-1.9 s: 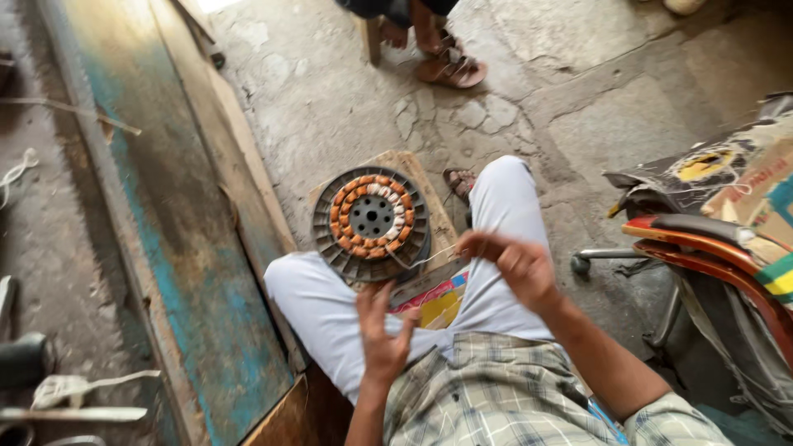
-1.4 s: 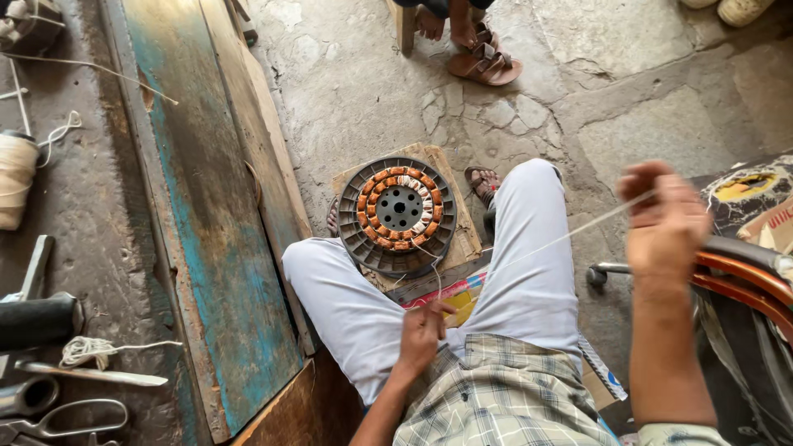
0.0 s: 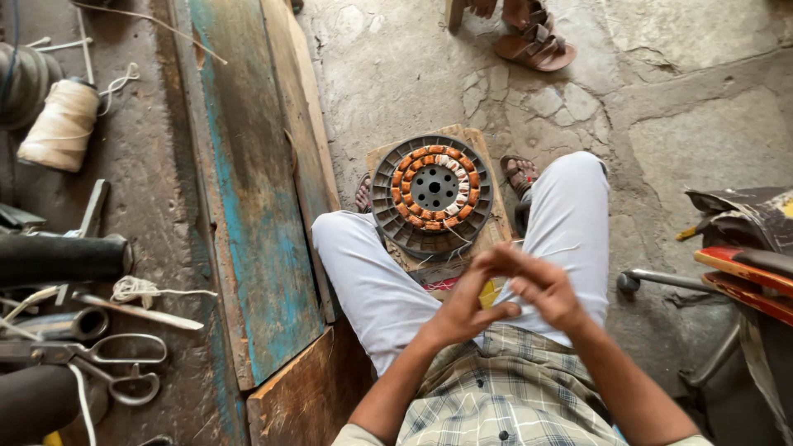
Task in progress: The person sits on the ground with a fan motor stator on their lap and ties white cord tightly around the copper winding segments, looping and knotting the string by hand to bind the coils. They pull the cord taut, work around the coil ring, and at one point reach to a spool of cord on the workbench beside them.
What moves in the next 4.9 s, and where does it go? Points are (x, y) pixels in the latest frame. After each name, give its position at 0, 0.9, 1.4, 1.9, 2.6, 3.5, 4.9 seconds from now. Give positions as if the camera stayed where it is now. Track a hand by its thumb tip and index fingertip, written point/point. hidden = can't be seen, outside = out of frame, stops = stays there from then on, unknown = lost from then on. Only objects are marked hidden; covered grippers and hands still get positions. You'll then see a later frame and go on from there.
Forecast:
left hand: (513, 311)/(509, 268) (496, 302)/(496, 290) (482, 301)/(495, 278) (482, 297)/(483, 283) (471, 276)/(467, 273) (440, 246)/(436, 242) (447, 244)/(440, 242)
right hand: (515, 278)/(500, 242) (492, 344)/(484, 340) (504, 315)/(482, 314) (489, 285)/(467, 258) (480, 285)/(471, 267) (466, 205)/(472, 197) (441, 184)/(438, 180)

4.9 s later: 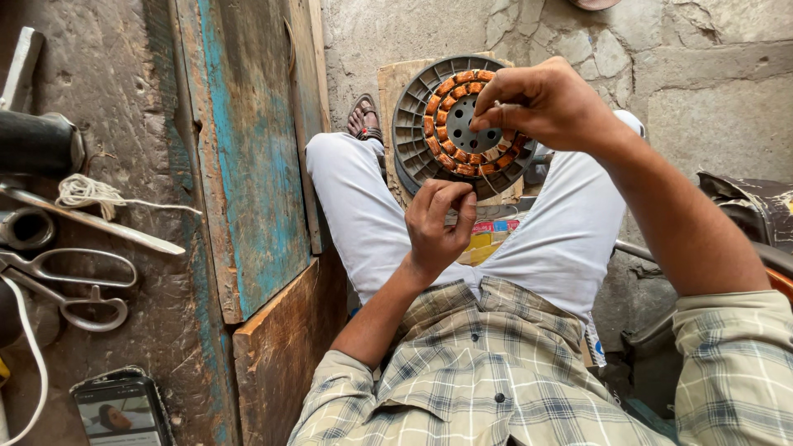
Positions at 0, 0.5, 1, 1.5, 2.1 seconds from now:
white binding cord: (488, 186) (488, 183) (488, 181) (498, 211) (519, 214)
left hand: (471, 192)/(466, 189) (474, 193)/(468, 190) (481, 185)/(481, 170) (514, 284)/(511, 256) (500, 157)/(497, 146)
right hand: (481, 121)/(478, 115) (473, 124)/(470, 117) (469, 145)/(460, 117) (517, 273)/(512, 260) (611, 276)/(592, 262)

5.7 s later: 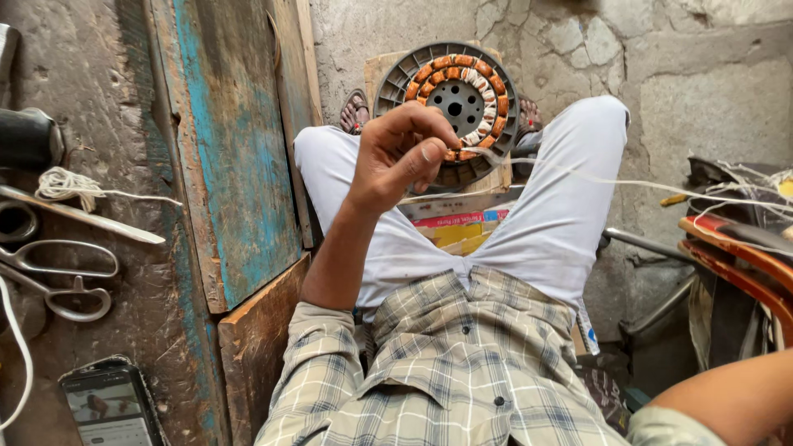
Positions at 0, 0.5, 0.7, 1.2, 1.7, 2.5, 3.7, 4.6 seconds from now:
white binding cord: (570, 172) (519, 180) (574, 186) (619, 183) (581, 170) (567, 167) (507, 178) (485, 187)
left hand: (434, 147)/(447, 143) (440, 166)/(452, 166) (458, 147)/(470, 146) (469, 135)/(501, 136) (441, 92)/(440, 71) (462, 168)/(451, 140) (470, 171)/(459, 139) (474, 165)/(460, 136)

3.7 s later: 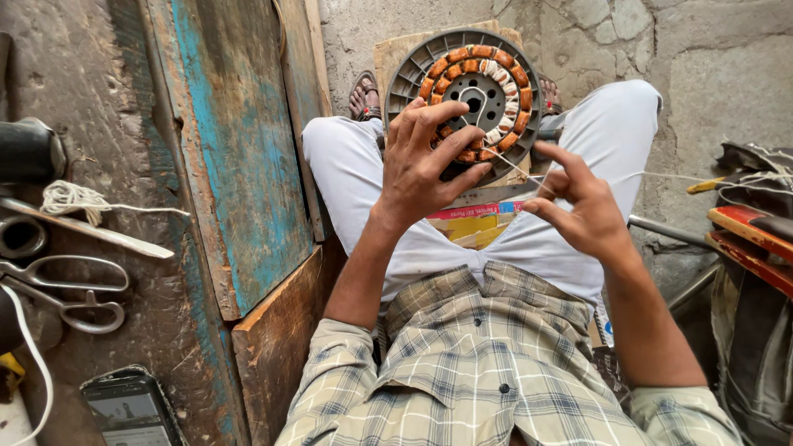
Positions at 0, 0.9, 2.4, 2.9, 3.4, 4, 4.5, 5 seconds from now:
white binding cord: (527, 175) (503, 183) (501, 178) (500, 203) (579, 200) (573, 189) (596, 195) (601, 169)
left hand: (488, 168)/(476, 135) (492, 162)/(477, 132) (489, 162)/(477, 126) (484, 164)/(480, 133) (538, 238)/(542, 204) (507, 219)/(519, 208) (506, 233)/(504, 189) (476, 200)/(476, 209)
right hand: (530, 195)/(544, 148) (490, 203)/(494, 210) (493, 234)/(516, 237) (505, 234)/(512, 228) (648, 210)/(648, 189) (559, 253)/(530, 198) (744, 193)/(711, 156) outside/(773, 143)

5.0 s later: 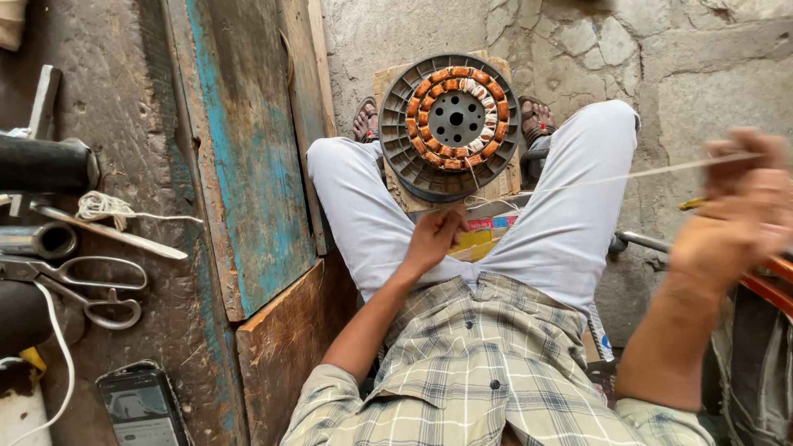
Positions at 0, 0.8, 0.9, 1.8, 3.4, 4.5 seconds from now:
white binding cord: (582, 183) (545, 180) (543, 180) (540, 182) (542, 239) (471, 207)
left hand: (469, 214)/(470, 223) (340, 196)/(350, 195) (370, 202)/(359, 190) (354, 209)/(372, 213) (464, 248)/(467, 229) (452, 199)/(447, 196)
right hand: (754, 176)/(733, 156) (787, 166)/(763, 151) (726, 183)/(708, 171) (764, 174)/(745, 154) (767, 184)/(778, 169) (496, 210)/(512, 205)

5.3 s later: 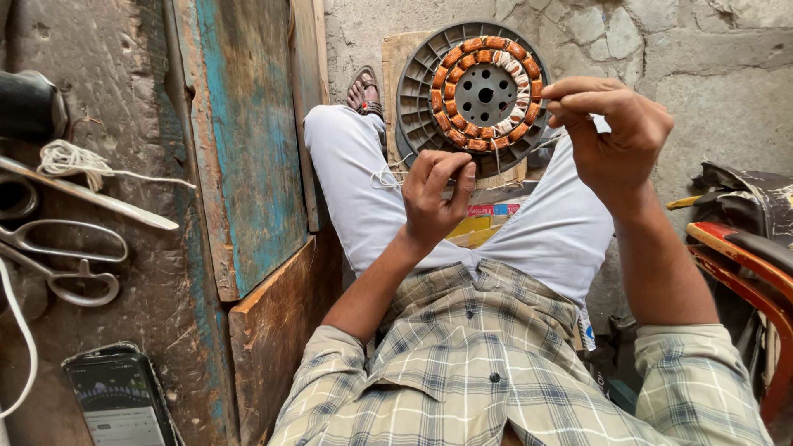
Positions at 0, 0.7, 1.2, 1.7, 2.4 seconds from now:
white binding cord: (496, 173) (496, 167) (497, 164) (499, 174) (517, 188)
left hand: (473, 164)/(466, 159) (473, 163)/(466, 156) (474, 163)/(467, 158) (497, 161)/(496, 140) (511, 174)/(513, 157)
right hand: (556, 95)/(559, 104) (505, 94)/(503, 86) (492, 81)/(486, 76) (483, 119)/(475, 98) (550, 231)/(543, 224)

